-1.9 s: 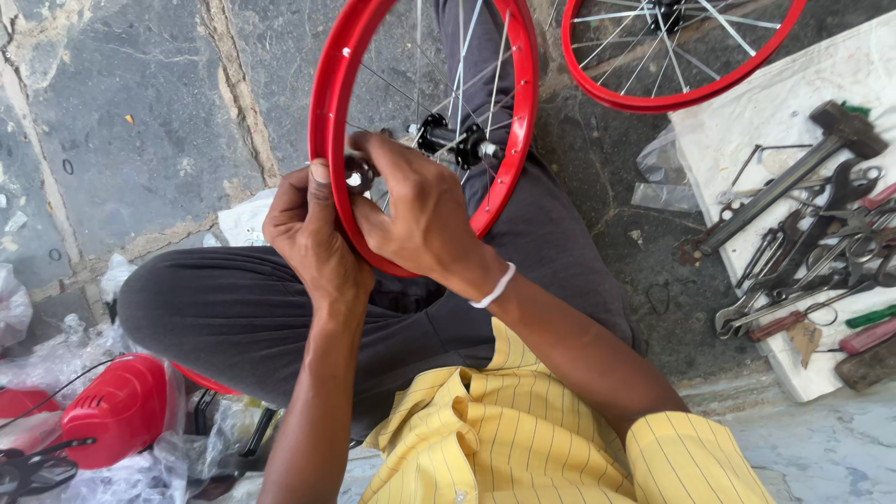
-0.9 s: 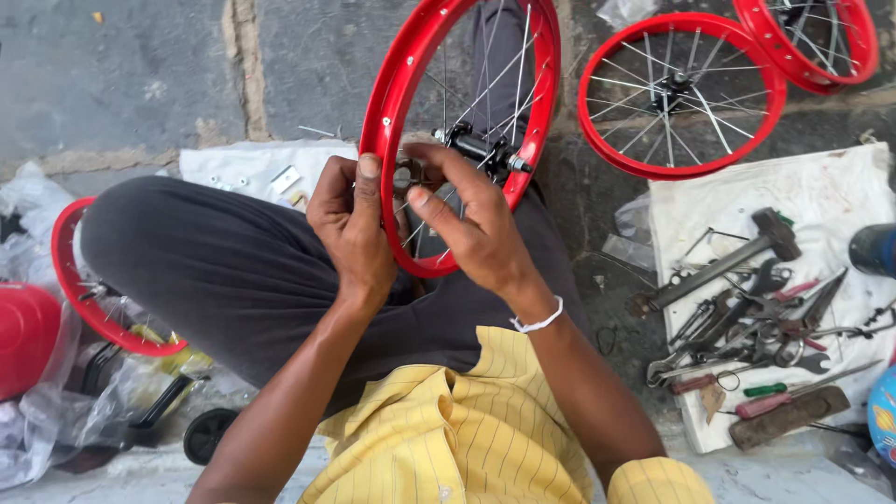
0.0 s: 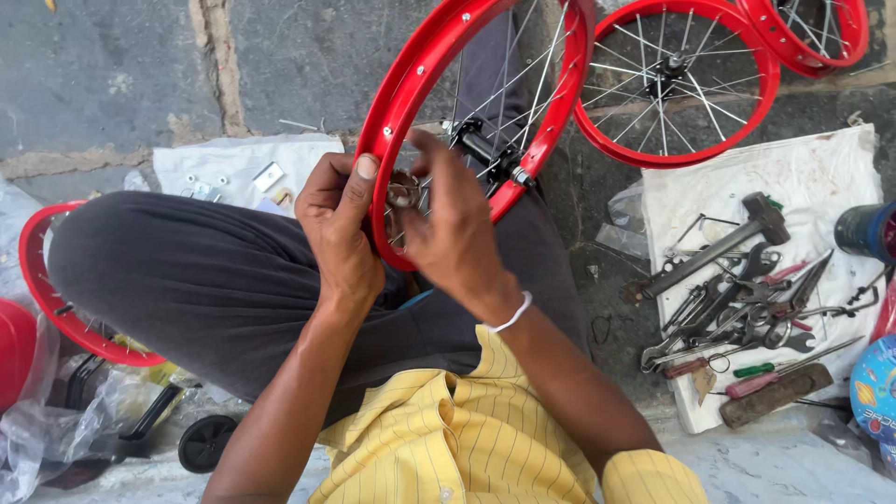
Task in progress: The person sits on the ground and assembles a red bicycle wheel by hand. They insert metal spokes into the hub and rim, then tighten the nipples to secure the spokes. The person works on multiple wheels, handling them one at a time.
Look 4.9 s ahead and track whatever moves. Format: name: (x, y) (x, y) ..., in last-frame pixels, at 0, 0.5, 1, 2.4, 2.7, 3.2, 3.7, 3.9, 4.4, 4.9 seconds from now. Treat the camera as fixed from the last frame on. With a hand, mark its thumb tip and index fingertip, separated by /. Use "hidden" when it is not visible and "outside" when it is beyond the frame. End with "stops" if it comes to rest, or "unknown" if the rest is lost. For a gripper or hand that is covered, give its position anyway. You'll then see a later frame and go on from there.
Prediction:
red spoked bicycle wheel: (476, 112) (475, 113) (475, 118) (475, 126) (470, 130) (458, 128) (449, 125) (455, 123) (453, 125) (458, 131)
round metal spoke wrench: (400, 189) (400, 183) (402, 179) (407, 180) (419, 145) (384, 134) (373, 131) (381, 135) (383, 134) (394, 137)
left hand: (360, 161)/(370, 173) (361, 161)/(379, 180) (365, 162)/(383, 184) (371, 148)/(366, 118) (369, 127)/(372, 96) (334, 122)/(357, 146) (328, 111)/(351, 126) (331, 127)/(345, 126) (336, 120)/(351, 136) (350, 125)/(365, 124)
right hand: (408, 197)/(426, 143) (412, 211)/(415, 172) (405, 210)/(413, 182) (408, 190)/(409, 167) (414, 170)/(427, 142) (377, 147)/(391, 125) (369, 155)/(386, 102) (374, 161)/(387, 115) (375, 147)/(397, 106) (380, 167)/(389, 106)

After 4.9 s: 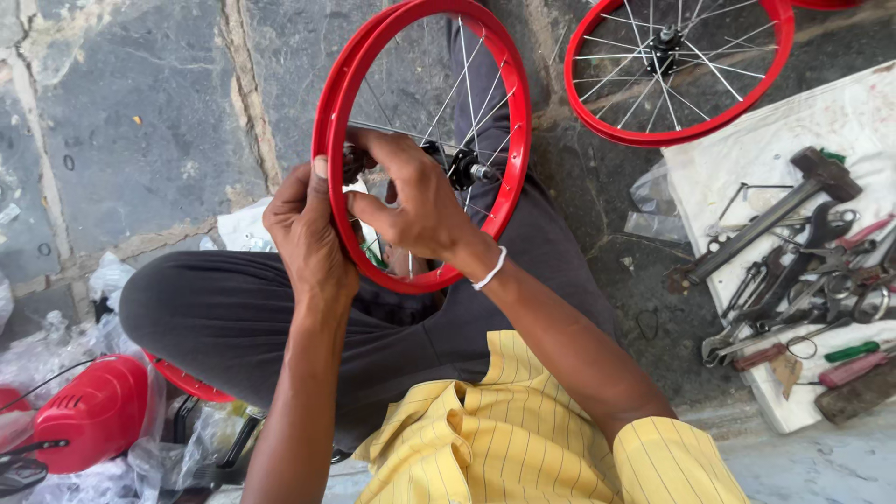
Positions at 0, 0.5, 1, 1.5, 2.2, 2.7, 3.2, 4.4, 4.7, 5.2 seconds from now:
red spoked bicycle wheel: (423, 143) (434, 143) (424, 136) (415, 135) (419, 135) (417, 136) (422, 136) (439, 128) stops
round metal spoke wrench: (353, 161) (423, 170) (366, 169) (364, 171) (360, 171) (365, 172) (368, 175) (376, 174) (374, 171) (380, 176)
left hand: (317, 158)/(338, 154) (347, 132)/(372, 177) (328, 163)/(352, 179) (314, 156)/(340, 164) (319, 161)/(345, 168) (319, 161)/(347, 164) (327, 159)/(342, 160) (333, 166)/(356, 169) stops
right hand: (346, 190)/(342, 135) (403, 182)/(421, 153) (371, 185)/(379, 166) (371, 190)/(363, 145) (365, 195)/(366, 165) (378, 176)/(376, 144) (366, 210)/(362, 162) (383, 192)/(383, 145) (374, 183)/(381, 152) (379, 190)/(380, 152)

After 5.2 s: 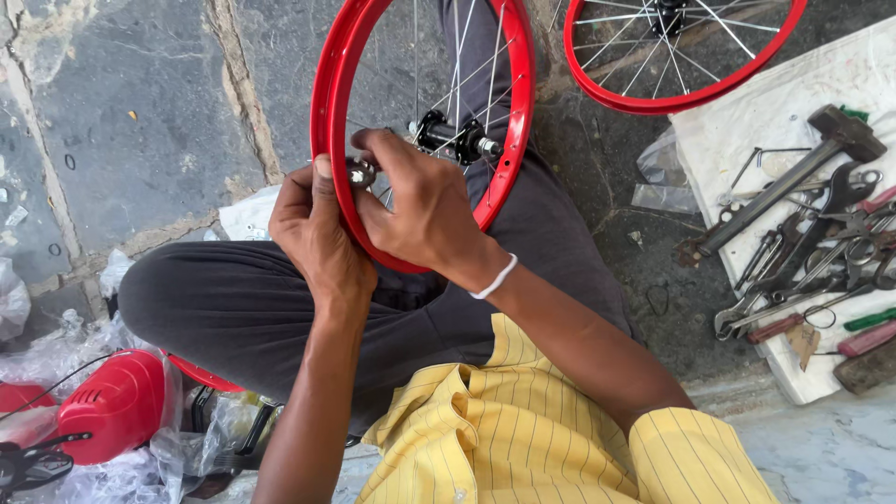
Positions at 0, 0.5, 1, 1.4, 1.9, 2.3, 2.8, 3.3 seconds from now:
round metal spoke wrench: (360, 172) (368, 166) (377, 162) (374, 178) (368, 176) (370, 180) (383, 183) (377, 177)
left hand: (315, 166)/(336, 172) (331, 168)/(351, 165) (313, 97)/(354, 138) (324, 172)/(336, 184) (320, 156)/(344, 169) (335, 160)/(358, 179) (339, 165)/(357, 170) (349, 166)/(375, 156)
right hand: (360, 187)/(358, 146) (359, 192)/(357, 135) (377, 188)/(385, 157) (384, 215)/(368, 168) (365, 201)/(352, 169) (370, 208)/(368, 171) (384, 182)/(382, 147) (375, 197)/(388, 175)

